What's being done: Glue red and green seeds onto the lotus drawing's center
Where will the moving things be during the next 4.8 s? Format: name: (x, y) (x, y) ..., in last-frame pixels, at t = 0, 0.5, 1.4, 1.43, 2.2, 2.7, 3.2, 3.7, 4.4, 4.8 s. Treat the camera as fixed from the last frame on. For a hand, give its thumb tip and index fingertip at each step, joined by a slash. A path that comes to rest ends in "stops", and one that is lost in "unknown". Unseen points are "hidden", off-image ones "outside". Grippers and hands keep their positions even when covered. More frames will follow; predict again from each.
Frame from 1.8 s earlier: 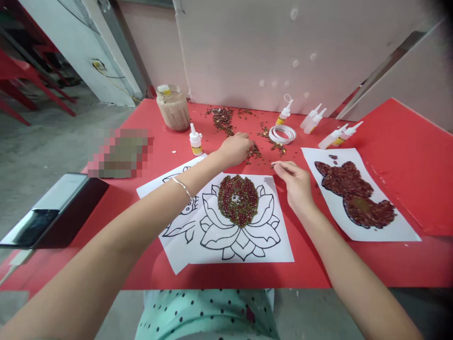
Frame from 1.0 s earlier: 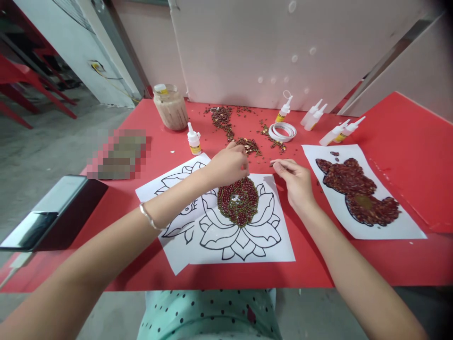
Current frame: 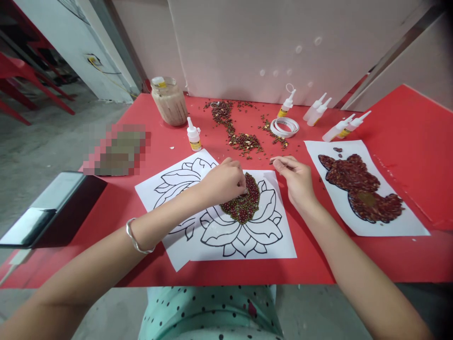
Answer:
small white stick: (273, 159) (245, 187) (243, 188) (243, 188) (257, 176) (244, 191) (241, 193) (241, 193) (240, 193) (259, 173)
left hand: (243, 189)/(242, 193) (224, 181)/(225, 184) (223, 182)/(224, 186) (223, 182)/(224, 186) (221, 182)/(223, 185) (218, 182)/(221, 184) (218, 182)/(221, 184) (218, 183)/(221, 185) (218, 182)/(221, 184) (222, 177)/(226, 172)
right hand: (273, 162)/(270, 160) (247, 187)/(243, 187) (245, 189)/(241, 189) (245, 189)/(241, 189) (256, 177)/(254, 175) (246, 189)/(243, 191) (243, 191)/(239, 194) (243, 190)/(238, 193) (243, 191)/(239, 195) (261, 173)/(257, 172)

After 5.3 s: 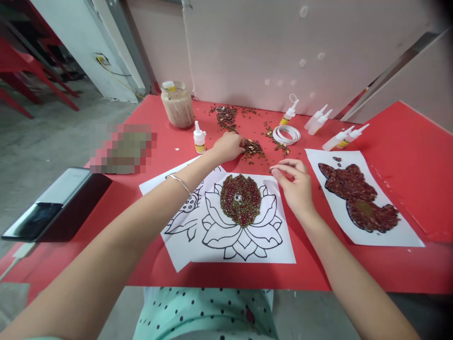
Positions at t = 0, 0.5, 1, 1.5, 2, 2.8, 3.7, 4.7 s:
small white stick: (272, 168) (271, 168) (272, 168) (272, 168) (271, 169) (243, 187) (242, 188) (240, 190)
left hand: (242, 150)/(241, 149) (239, 146)/(241, 148) (249, 148)/(246, 152) (245, 172)/(244, 176) (241, 188)/(242, 192) (229, 185)/(229, 187) (228, 185)/(228, 189) (228, 186)/(227, 190)
right hand: (273, 170)/(270, 168) (272, 170)/(270, 168) (272, 170)/(269, 168) (272, 170)/(269, 168) (270, 171)/(268, 169) (244, 188)/(241, 188) (243, 189)/(240, 189) (242, 191)/(239, 192)

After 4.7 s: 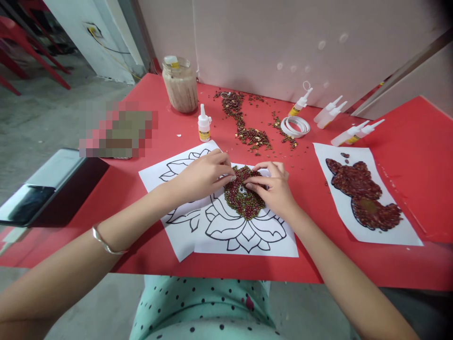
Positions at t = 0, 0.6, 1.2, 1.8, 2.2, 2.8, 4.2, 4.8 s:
small white stick: (245, 182) (249, 180) (246, 182) (268, 168) (269, 168) (270, 167) (262, 172) (243, 187)
left hand: (234, 176)/(231, 181) (233, 177)/(231, 181) (233, 177)/(231, 181) (229, 160)/(231, 156) (242, 132)/(243, 133) (243, 131)/(244, 133) (232, 182)/(232, 184) (230, 178)/(229, 181)
right hand: (247, 183)/(244, 184) (250, 182)/(247, 182) (247, 184)/(244, 184) (268, 170)/(266, 169) (270, 169)/(266, 168) (271, 168)/(267, 168) (263, 174)/(258, 173) (244, 187)/(240, 189)

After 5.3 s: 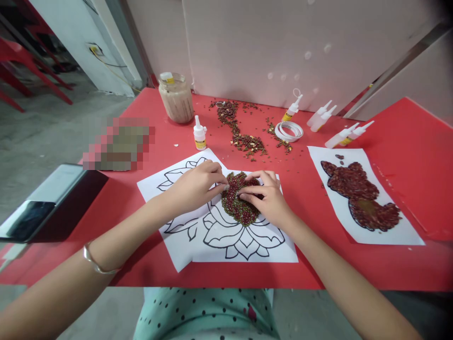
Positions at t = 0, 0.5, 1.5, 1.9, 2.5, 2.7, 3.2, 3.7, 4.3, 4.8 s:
small white stick: (240, 194) (239, 195) (239, 194) (238, 194) (255, 181) (274, 167) (284, 161) stops
left hand: (225, 185)/(227, 188) (226, 186)/(226, 189) (225, 186)/(227, 190) (225, 187)/(226, 190) (228, 187)/(230, 185) (230, 175)/(233, 171) (237, 145)/(240, 147) (236, 150)/(237, 155) (235, 171)/(234, 174) (236, 150)/(240, 147)
right hand: (241, 193)/(238, 195) (241, 193)/(237, 195) (241, 193)/(236, 195) (240, 194)/(236, 195) (258, 183)/(253, 181) (275, 170)/(273, 167) (286, 162)/(284, 161) (286, 162)/(283, 162) stops

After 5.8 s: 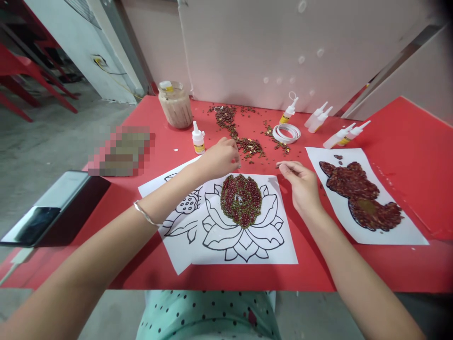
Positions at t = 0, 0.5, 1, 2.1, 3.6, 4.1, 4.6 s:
left hand: (237, 163)/(236, 167) (257, 145)/(257, 147) (259, 145)/(259, 147) (236, 187)/(236, 191) (226, 193)/(236, 194) (224, 199)/(236, 197) (225, 200)/(235, 200)

